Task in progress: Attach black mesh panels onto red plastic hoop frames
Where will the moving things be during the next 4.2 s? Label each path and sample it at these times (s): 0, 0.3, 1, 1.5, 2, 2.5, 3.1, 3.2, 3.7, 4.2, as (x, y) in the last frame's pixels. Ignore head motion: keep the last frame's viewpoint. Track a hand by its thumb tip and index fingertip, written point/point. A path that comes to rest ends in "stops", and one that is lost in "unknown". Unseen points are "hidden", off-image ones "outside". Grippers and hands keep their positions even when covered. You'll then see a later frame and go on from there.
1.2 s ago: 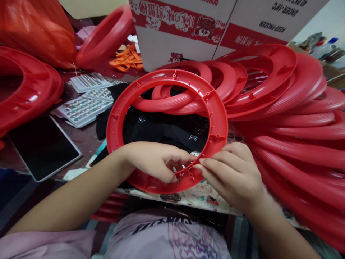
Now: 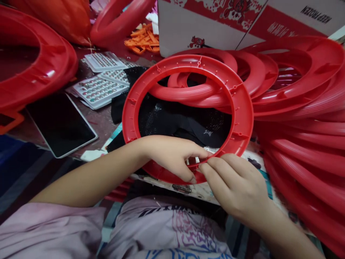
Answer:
red plastic hoop frame: (188, 119) (185, 116) (184, 111) (196, 108) (196, 107) (207, 104) stops
left hand: (191, 179)/(206, 177) (190, 172)/(211, 176) (195, 169)/(217, 158) (192, 168)/(210, 173) (200, 167)/(211, 166) (196, 166)/(209, 165) (195, 165)/(210, 164) (196, 169)/(210, 168) (208, 166)/(202, 172) (206, 166)/(197, 168)
right hand: (208, 171)/(202, 168) (208, 168)/(202, 167) (211, 166)/(210, 173) (220, 166)/(218, 175) (219, 166)/(219, 176) (224, 161)/(223, 171) (222, 164)/(228, 177) (221, 165)/(227, 177) (221, 164)/(227, 176) (221, 163)/(224, 176)

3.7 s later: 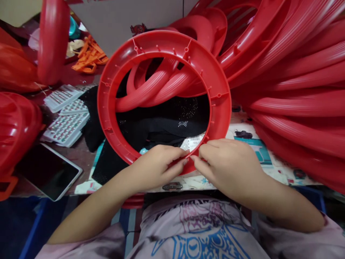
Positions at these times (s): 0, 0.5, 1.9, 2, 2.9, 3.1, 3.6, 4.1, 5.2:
red plastic hoop frame: (164, 104) (163, 102) (163, 101) (163, 102) (158, 99) (157, 98) (161, 98) (160, 101) (164, 100)
left hand: (186, 161)/(185, 167) (184, 162)/(181, 165) (186, 160)/(186, 161) (187, 160)/(186, 162) (190, 161)/(188, 169) (190, 162)/(189, 166) (190, 162)/(185, 167) (186, 162)/(187, 161) (181, 155)/(195, 145)
right hand: (199, 154)/(207, 164) (195, 154)/(203, 166) (199, 156)/(210, 175) (201, 156)/(211, 175) (202, 156)/(216, 172) (200, 157)/(215, 172) (201, 158)/(213, 175) (208, 156)/(207, 156) (211, 147)/(215, 158)

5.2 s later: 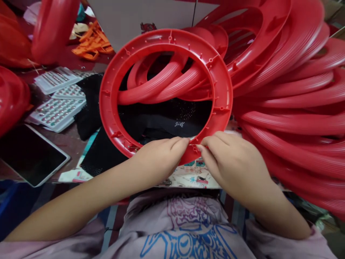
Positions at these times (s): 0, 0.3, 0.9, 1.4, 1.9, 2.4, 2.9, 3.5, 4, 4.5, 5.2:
red plastic hoop frame: (166, 99) (178, 91) (183, 75) (180, 85) (166, 85) (167, 85) (165, 85) (161, 92) (173, 71) (177, 75) (178, 77)
left hand: (175, 152)/(189, 144) (179, 143)/(192, 138) (181, 135)/(192, 133) (189, 141)/(187, 139) (180, 143)/(191, 136) (186, 142)/(189, 138) (184, 144)/(186, 141) (177, 143)/(183, 147) (174, 140)/(187, 136) (189, 135)/(175, 142) (182, 132)/(167, 143)
right hand: (204, 147)/(206, 158) (211, 137)/(212, 143) (213, 128)/(213, 136) (213, 135)/(209, 139) (211, 134)/(212, 135) (206, 129)/(210, 135) (204, 129)/(208, 136) (208, 132)/(207, 135) (206, 131)/(208, 137) (204, 133)/(206, 139) (213, 134)/(214, 137)

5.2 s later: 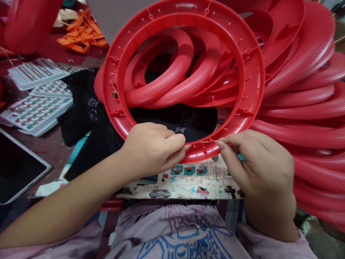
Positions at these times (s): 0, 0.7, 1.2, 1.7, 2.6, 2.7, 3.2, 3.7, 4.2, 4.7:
red plastic hoop frame: (184, 82) (186, 81) (178, 84) (176, 88) (179, 90) (179, 89) (180, 87) (174, 83) (171, 92) (171, 92)
left hand: (185, 143)/(168, 153) (186, 145)/(191, 139) (176, 141)/(194, 133) (176, 144)/(186, 132) (184, 144)/(165, 152) (184, 145)/(166, 153) (183, 144)/(168, 150) (182, 141)/(182, 127) (177, 139)/(172, 144) (177, 140)/(169, 147)
right hand: (220, 147)/(221, 150) (216, 142)/(218, 146) (210, 133)/(211, 141) (207, 133)/(212, 145) (216, 140)/(213, 144) (216, 137)/(213, 141) (218, 134)/(217, 113) (207, 131)/(200, 121) (203, 141)/(201, 132) (209, 134)/(216, 142)

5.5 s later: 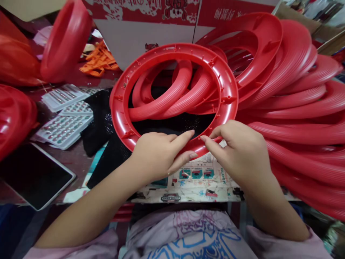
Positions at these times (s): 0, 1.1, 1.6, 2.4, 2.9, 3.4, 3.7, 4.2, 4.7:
red plastic hoop frame: (175, 103) (176, 103) (176, 104) (188, 88) (188, 87) (192, 91) (192, 92) (190, 92) (182, 97)
left hand: (192, 149)/(189, 135) (185, 145)/(169, 153) (187, 145)/(183, 140) (182, 136)/(192, 130) (180, 133)/(186, 130) (180, 136)/(187, 137) (180, 138)/(188, 137) stops
right hand: (206, 136)/(213, 143) (211, 131)/(212, 135) (215, 129)/(221, 140) (214, 132)/(210, 127) (209, 135)/(208, 128) (213, 133)/(214, 141) (211, 133)/(210, 140) (208, 132)/(211, 143) (208, 133)/(211, 147)

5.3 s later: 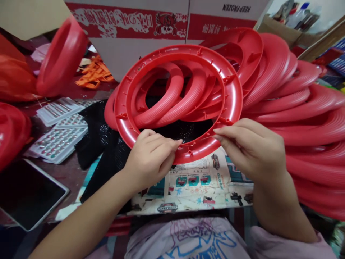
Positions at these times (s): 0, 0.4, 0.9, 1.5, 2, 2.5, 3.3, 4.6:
red plastic hoop frame: (179, 104) (186, 102) (188, 105) (186, 101) (192, 98) (188, 96) (186, 101) (182, 106)
left hand: (174, 147)/(181, 147) (176, 150)/(183, 149) (181, 151)/(172, 154) (179, 154)/(171, 158) (183, 168)/(174, 150) (182, 145)/(184, 145) (182, 146)/(181, 148) (175, 150)/(193, 146)
right hand: (219, 137)/(214, 136) (221, 133)/(221, 140) (217, 142)/(219, 146) (218, 144)/(221, 149) (220, 143)/(213, 133) (207, 142)/(205, 132) (212, 139)/(214, 147) (211, 138)/(215, 143)

